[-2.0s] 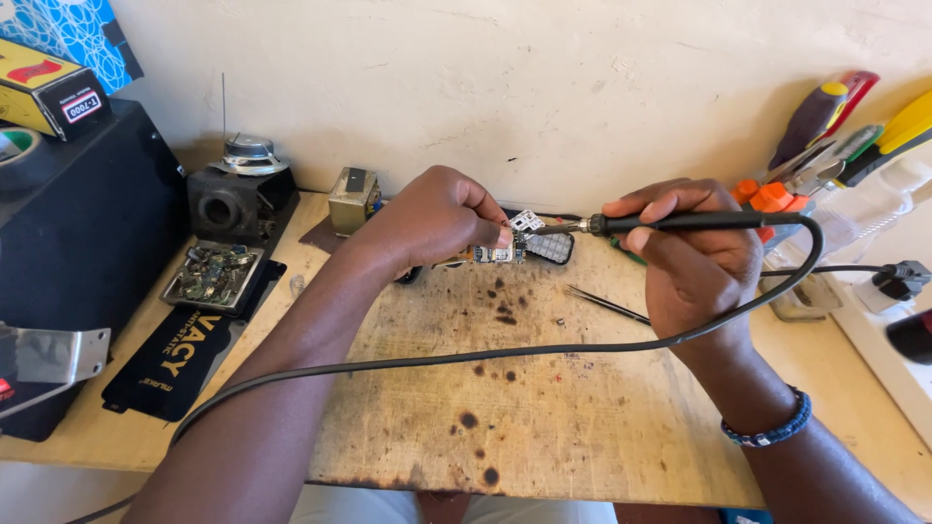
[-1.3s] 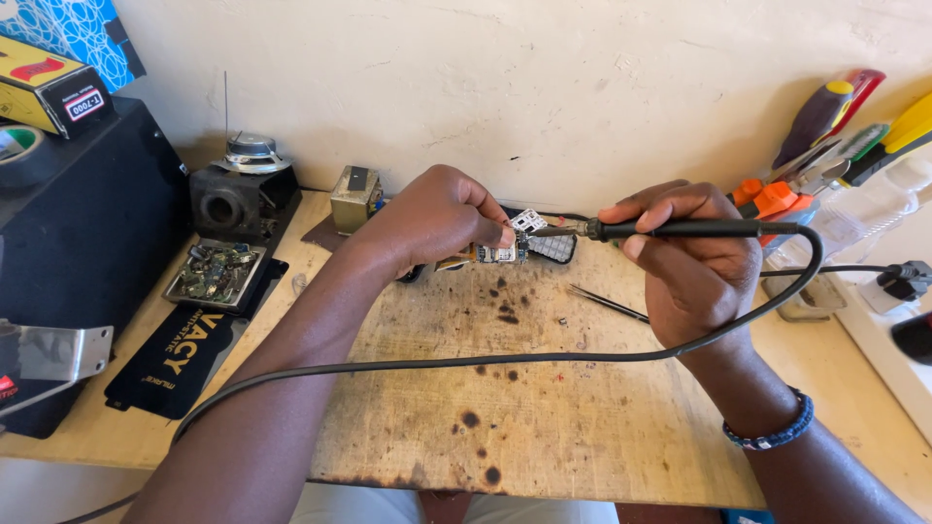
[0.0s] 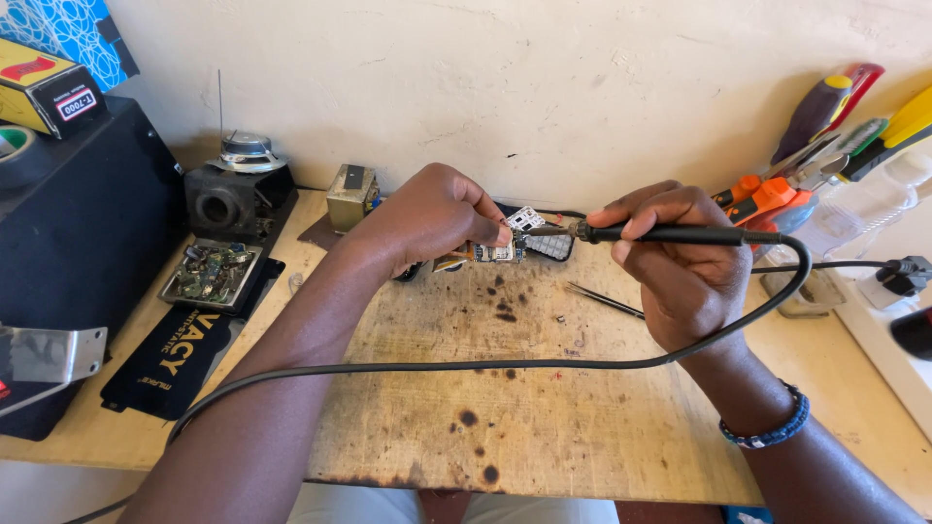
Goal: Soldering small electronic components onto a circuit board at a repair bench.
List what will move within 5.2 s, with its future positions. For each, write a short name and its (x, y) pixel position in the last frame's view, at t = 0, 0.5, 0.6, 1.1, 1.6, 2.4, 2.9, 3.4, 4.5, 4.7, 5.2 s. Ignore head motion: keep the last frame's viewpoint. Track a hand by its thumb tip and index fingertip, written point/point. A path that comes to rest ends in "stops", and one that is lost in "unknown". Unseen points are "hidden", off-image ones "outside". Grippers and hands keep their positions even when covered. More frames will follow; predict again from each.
left hand: (509, 236)/(506, 240) (507, 234)/(506, 241) (508, 234)/(505, 243) (507, 235)/(506, 238) (505, 233)/(504, 237) (505, 232)/(504, 238) (506, 232)/(504, 239) (506, 233)/(503, 239) (507, 233)/(504, 238) (507, 232)/(504, 238) (515, 221)/(514, 223)
right hand: (615, 245)/(635, 233) (614, 246)/(634, 236) (614, 246)/(633, 235) (613, 247)/(632, 234) (615, 247)/(633, 235) (612, 247)/(633, 235) (613, 246)/(631, 236) (612, 248)/(631, 237) (612, 246)/(630, 236) (612, 246)/(629, 237) (632, 227)/(648, 227)

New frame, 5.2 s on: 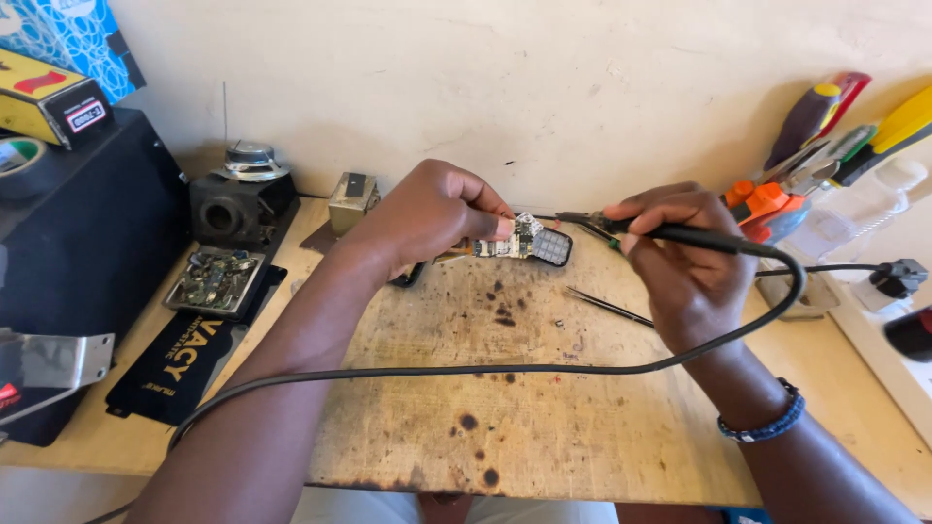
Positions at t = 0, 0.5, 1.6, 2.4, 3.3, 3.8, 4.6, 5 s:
black soldering iron: (658, 230) (649, 235) (659, 219) (655, 219) (208, 204) (183, 211) (183, 267) (183, 267)
small phone circuit board: (499, 245) (500, 243) (505, 262) (501, 277) (548, 331) (540, 322) (498, 318) (476, 317)
left hand: (513, 227)/(512, 229) (516, 227)/(517, 227) (517, 248)/(523, 238) (516, 266)/(519, 264) (556, 317)/(536, 318) (547, 304)/(529, 305) (541, 323)/(533, 301) (504, 323)/(497, 307)
right hand: (627, 232)/(642, 232) (618, 237)/(631, 233) (626, 216)/(647, 209) (623, 213)/(643, 208) (152, 224)/(160, 201) (204, 235)/(169, 220) (277, 140)/(292, 148) (544, 230)/(540, 219)

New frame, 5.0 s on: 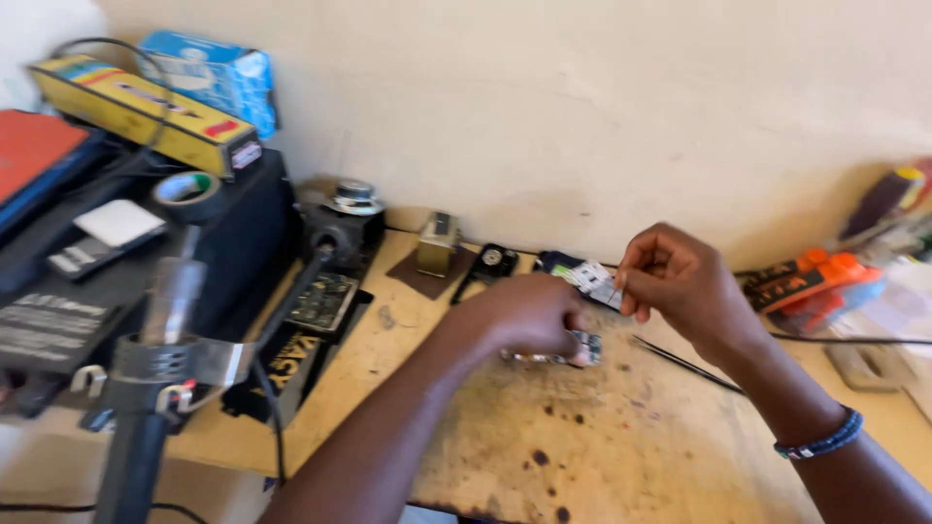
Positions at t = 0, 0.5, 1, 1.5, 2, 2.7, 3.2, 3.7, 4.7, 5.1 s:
small phone circuit board: (553, 354) (555, 352) (522, 351) (549, 349) (561, 342) (557, 316) (545, 330) stops
long thin needle: (345, 154) (345, 154) (347, 149) (481, 205) (625, 266) hidden hidden hidden hidden hidden
short thin metal pin: (617, 290) (651, 364) stops
left hand: (583, 363)/(573, 347) (585, 363)/(574, 352) (579, 339)/(581, 310) (584, 350)/(580, 338) (590, 347)/(579, 339) (595, 307)/(587, 294) (578, 334)/(571, 313) stops
right hand: (626, 279)/(622, 268) (624, 297)/(627, 294) (340, 169)/(349, 170) (500, 159)/(501, 145) (646, 263)/(639, 254) (624, 290)/(618, 265) (596, 319)/(588, 321) (596, 316)/(584, 317) (603, 320)/(583, 326) (588, 320)/(583, 320)

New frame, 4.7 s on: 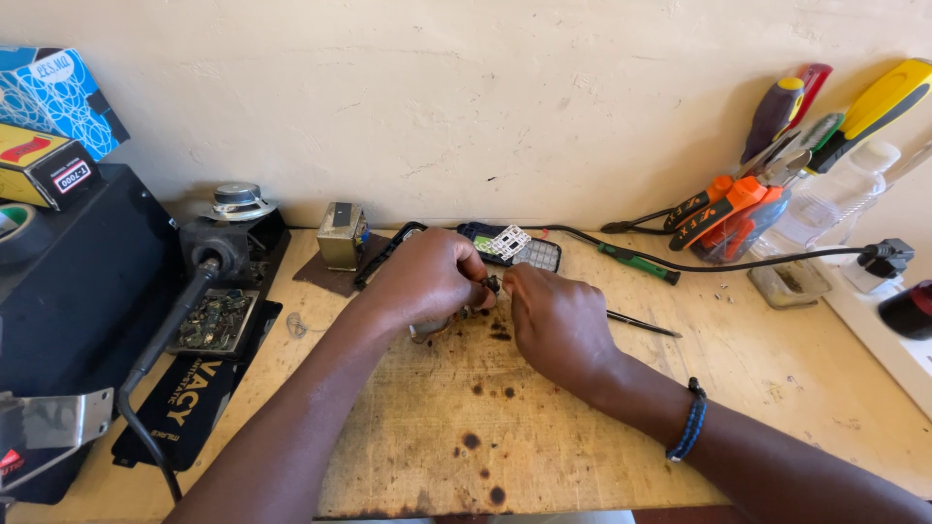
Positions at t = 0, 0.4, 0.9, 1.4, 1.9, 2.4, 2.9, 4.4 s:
small phone circuit board: (463, 306) (466, 308) (465, 310) (495, 251) (516, 241) (522, 244) (524, 241) (518, 235)
left hand: (500, 301)/(493, 288) (499, 303)/(493, 287) (498, 305)/(493, 289) (505, 254)/(492, 242) (522, 243)/(524, 238) (525, 240)/(523, 256) (526, 239)/(519, 264) (514, 241)/(516, 256)
right hand: (522, 285)/(506, 294) (508, 287)/(504, 287) (517, 289)/(503, 291) (526, 241)/(509, 245) (543, 250)/(521, 254) (543, 250)/(524, 257) (544, 249)/(528, 253) (547, 232)/(524, 234)

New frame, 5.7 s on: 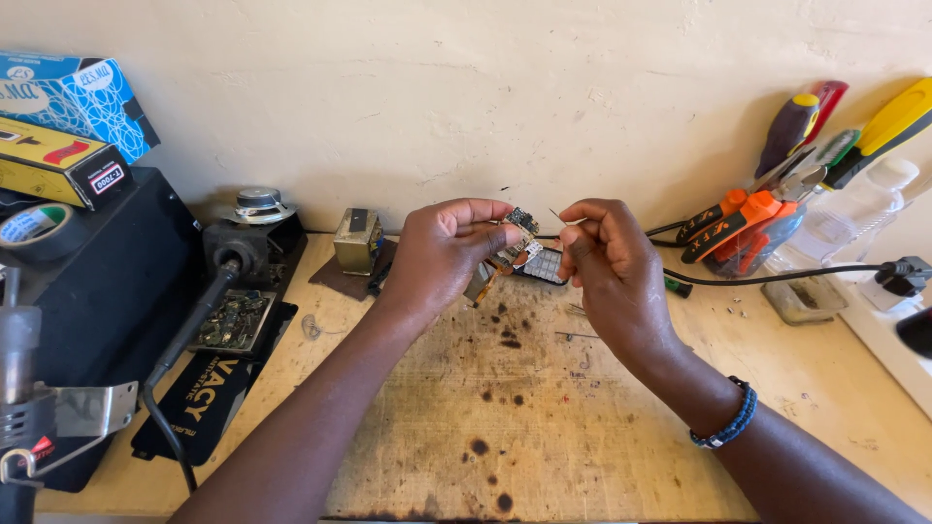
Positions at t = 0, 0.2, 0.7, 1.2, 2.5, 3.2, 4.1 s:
long thin needle: (558, 217) (558, 215) (561, 201) (549, 223) (540, 241) stops
left hand: (515, 235)/(511, 211) (519, 234)/(514, 213) (519, 231)/(514, 211) (518, 234)/(504, 219) (526, 241)/(512, 224) (525, 244)/(513, 227) (525, 249)/(517, 232)
right hand: (570, 232)/(564, 220) (571, 230)/(561, 210) (573, 229)/(564, 210) (562, 230)/(560, 230) (549, 245)/(538, 239) stops

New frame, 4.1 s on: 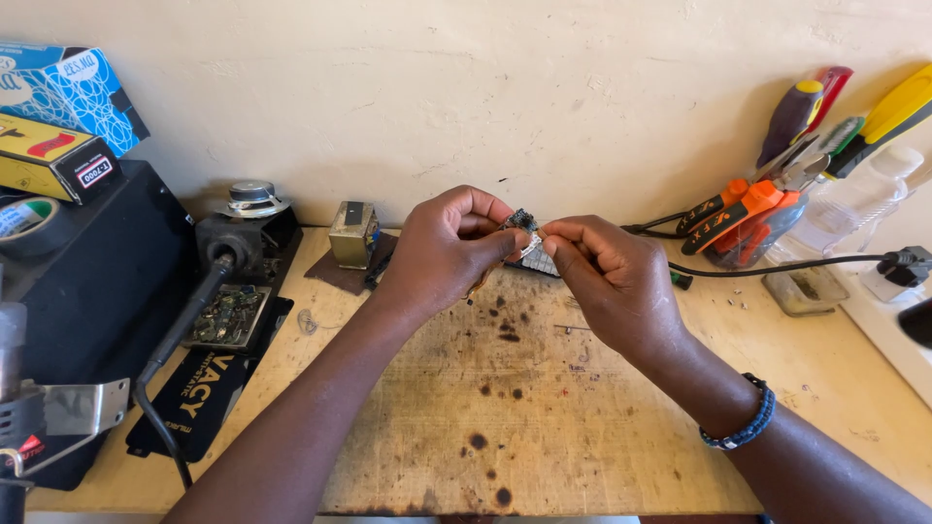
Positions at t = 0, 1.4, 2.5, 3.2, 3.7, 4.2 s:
small phone circuit board: (515, 233) (535, 236) (542, 240) (546, 238) (547, 235) (545, 229)
left hand: (523, 241)/(516, 224) (536, 247)/(544, 229) (543, 251)/(547, 238) (542, 247)/(545, 244) (542, 244)/(545, 248) (534, 243)/(542, 243)
right hand: (550, 239)/(538, 237) (573, 249)/(547, 258) (572, 250)/(550, 259) (565, 254)/(548, 253) (564, 241)/(547, 234) (565, 251)/(545, 247)

